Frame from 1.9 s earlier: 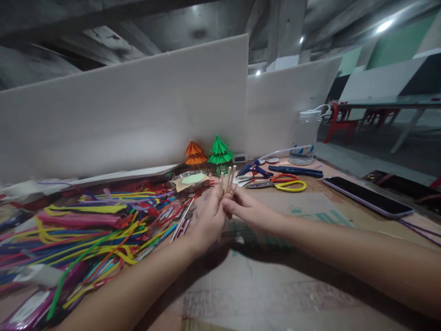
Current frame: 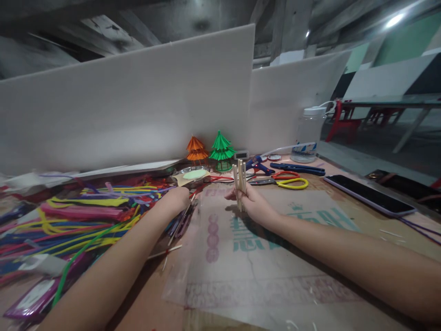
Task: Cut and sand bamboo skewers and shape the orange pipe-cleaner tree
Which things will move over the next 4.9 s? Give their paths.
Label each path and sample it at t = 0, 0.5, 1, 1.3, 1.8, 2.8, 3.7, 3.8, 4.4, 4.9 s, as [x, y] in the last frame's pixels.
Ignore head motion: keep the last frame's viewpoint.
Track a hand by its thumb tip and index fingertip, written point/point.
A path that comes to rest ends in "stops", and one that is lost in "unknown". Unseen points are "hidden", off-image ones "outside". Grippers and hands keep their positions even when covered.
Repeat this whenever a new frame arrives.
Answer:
bundle of bamboo skewers: [240, 185] [239, 186] [239, 185] [238, 185] [241, 180] [251, 184] [249, 188] stops
left hand: [191, 203]/[189, 198] [192, 203]/[197, 198] [193, 204]/[191, 200] [187, 211]/[191, 205] [194, 197]/[189, 199] [221, 164]/[227, 168] [263, 187]/[269, 191] [263, 188]/[270, 193] [264, 184]/[270, 195] [260, 182]/[268, 188]
right hand: [231, 190]/[232, 192] [232, 192]/[232, 193] [232, 192]/[232, 193] [231, 193]/[232, 194] [233, 185]/[235, 189] [239, 187]/[242, 190] [240, 199]/[235, 204] [238, 204]/[236, 208] [238, 202]/[234, 208] [240, 201]/[237, 210]

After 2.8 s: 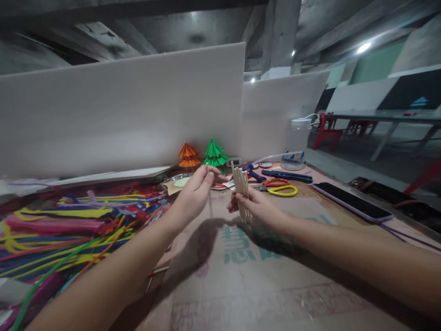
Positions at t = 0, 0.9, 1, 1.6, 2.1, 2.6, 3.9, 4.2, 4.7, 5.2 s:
bundle of bamboo skewers: [242, 193] [243, 196] [243, 198] [242, 198] [242, 196] [241, 179] [244, 194] [247, 194] [246, 190] [237, 186]
tan sandpaper sheet: [176, 187] [176, 187] [176, 187] [176, 187] [176, 187] [189, 184] [213, 174] [231, 224] [228, 229] [228, 229]
light green paper octagon: [182, 182] [182, 182] [182, 182] [182, 182] [182, 182] [192, 180] hidden [219, 207] [223, 207] [186, 184]
left hand: [212, 172]/[219, 177] [254, 196]/[260, 200] [253, 197]/[261, 203] [254, 193]/[261, 204] [251, 191]/[258, 197] [193, 179]/[191, 175] [202, 171]/[212, 169] [235, 256]/[240, 253] [229, 219]/[228, 198] [194, 187]/[185, 173]
right hand: [230, 196]/[233, 198] [231, 209]/[226, 213] [230, 214]/[227, 217] [229, 212]/[226, 217] [231, 210]/[228, 220] [247, 192]/[244, 195] [256, 196]/[252, 197] [257, 193]/[253, 193] [251, 201]/[245, 202] [242, 199]/[240, 206]

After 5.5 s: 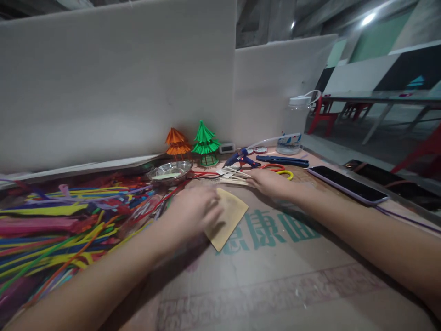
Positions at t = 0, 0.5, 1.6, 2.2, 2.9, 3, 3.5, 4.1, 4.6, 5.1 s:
tan sandpaper sheet: [225, 218] [244, 225] [241, 231] stops
scissors with red and yellow handles: [271, 169] [271, 169] [266, 176] [285, 147] [252, 189] [252, 191] [254, 195] [256, 202] [256, 207] [263, 191]
left hand: [222, 206]/[220, 201] [248, 250]/[254, 235] [208, 175]/[218, 176] [208, 169]/[216, 172] [216, 189]/[226, 188] [217, 195]/[228, 193] [214, 201]/[232, 200] [215, 208]/[239, 207] [228, 217]/[246, 209] [221, 197]/[232, 205]
right hand: [245, 180]/[241, 179] [248, 178]/[239, 165] [275, 174]/[261, 162] [276, 160]/[267, 142] [244, 215]/[238, 183] [244, 219]/[238, 186] [245, 230]/[235, 188] [252, 227]/[240, 189] [248, 232]/[236, 189] [251, 216]/[243, 182]

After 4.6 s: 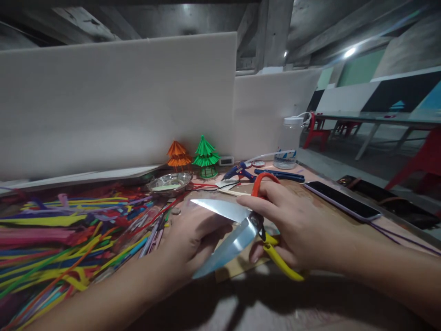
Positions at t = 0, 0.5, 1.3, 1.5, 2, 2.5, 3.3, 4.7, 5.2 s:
scissors with red and yellow handles: [254, 222] [259, 207] [252, 210] [253, 212] [256, 219] [266, 202] [253, 211] [254, 209] [257, 214]
left hand: [228, 232]/[245, 224] [221, 211]/[232, 220] [221, 208]/[223, 228] [219, 213]/[228, 225] [219, 224]/[239, 219] [220, 209]/[231, 218] [221, 213]/[233, 206] [221, 209]/[229, 215] [219, 215]/[232, 220]
right hand: [247, 247]/[236, 204] [250, 231]/[242, 198] [243, 235]/[234, 198] [244, 239]/[235, 201] [247, 242]/[235, 202] [249, 222]/[242, 194] [244, 242]/[234, 200] [243, 241]/[235, 198] [244, 239]/[235, 203]

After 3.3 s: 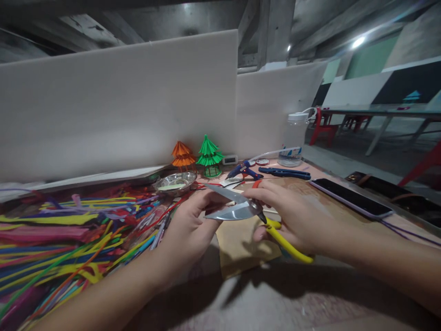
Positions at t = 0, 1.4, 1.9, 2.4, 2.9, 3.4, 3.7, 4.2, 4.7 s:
scissors with red and yellow handles: [256, 208] [257, 206] [260, 211] [267, 192] [269, 186] [272, 187] [266, 188] stops
bamboo skewer: hidden hidden hidden hidden [223, 195] [185, 204] stops
bamboo skewer: [251, 208] [251, 208] [251, 208] [251, 208] [251, 208] [251, 208] [251, 208] [237, 197] [238, 211]
left hand: [225, 211]/[237, 204] [225, 207]/[233, 213] [223, 213]/[236, 218] [230, 209]/[235, 218] [225, 199]/[227, 196] [220, 206]/[217, 211] [217, 210]/[221, 208] [220, 203]/[222, 190] [230, 210]/[245, 209]

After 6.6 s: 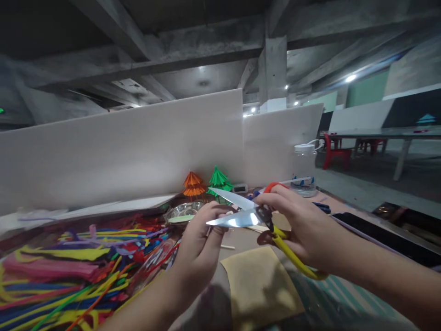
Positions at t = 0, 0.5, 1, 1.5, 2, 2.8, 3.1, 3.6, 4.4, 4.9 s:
scissors with red and yellow handles: [263, 216] [270, 227] [267, 231] [273, 231] [269, 225] [269, 229] [270, 211] [274, 204] [283, 193] [282, 203]
bamboo skewer: hidden hidden hidden hidden hidden hidden [229, 216] hidden hidden [221, 245]
bamboo skewer: hidden hidden hidden hidden hidden hidden hidden hidden [252, 218] [229, 225]
left hand: [227, 218]/[236, 223] [234, 231]/[248, 233] [231, 232]/[251, 214] [236, 230]/[247, 233] [234, 219]/[239, 226] [234, 221]/[235, 241] [229, 219]/[229, 228] unknown
right hand: [257, 232]/[254, 209] [267, 245]/[256, 216] [262, 251]/[252, 220] [267, 245]/[253, 220] [263, 249]/[255, 214] [261, 252]/[252, 219] [264, 228]/[261, 204] [268, 218]/[264, 197] [281, 207]/[274, 187] [273, 220]/[269, 196]

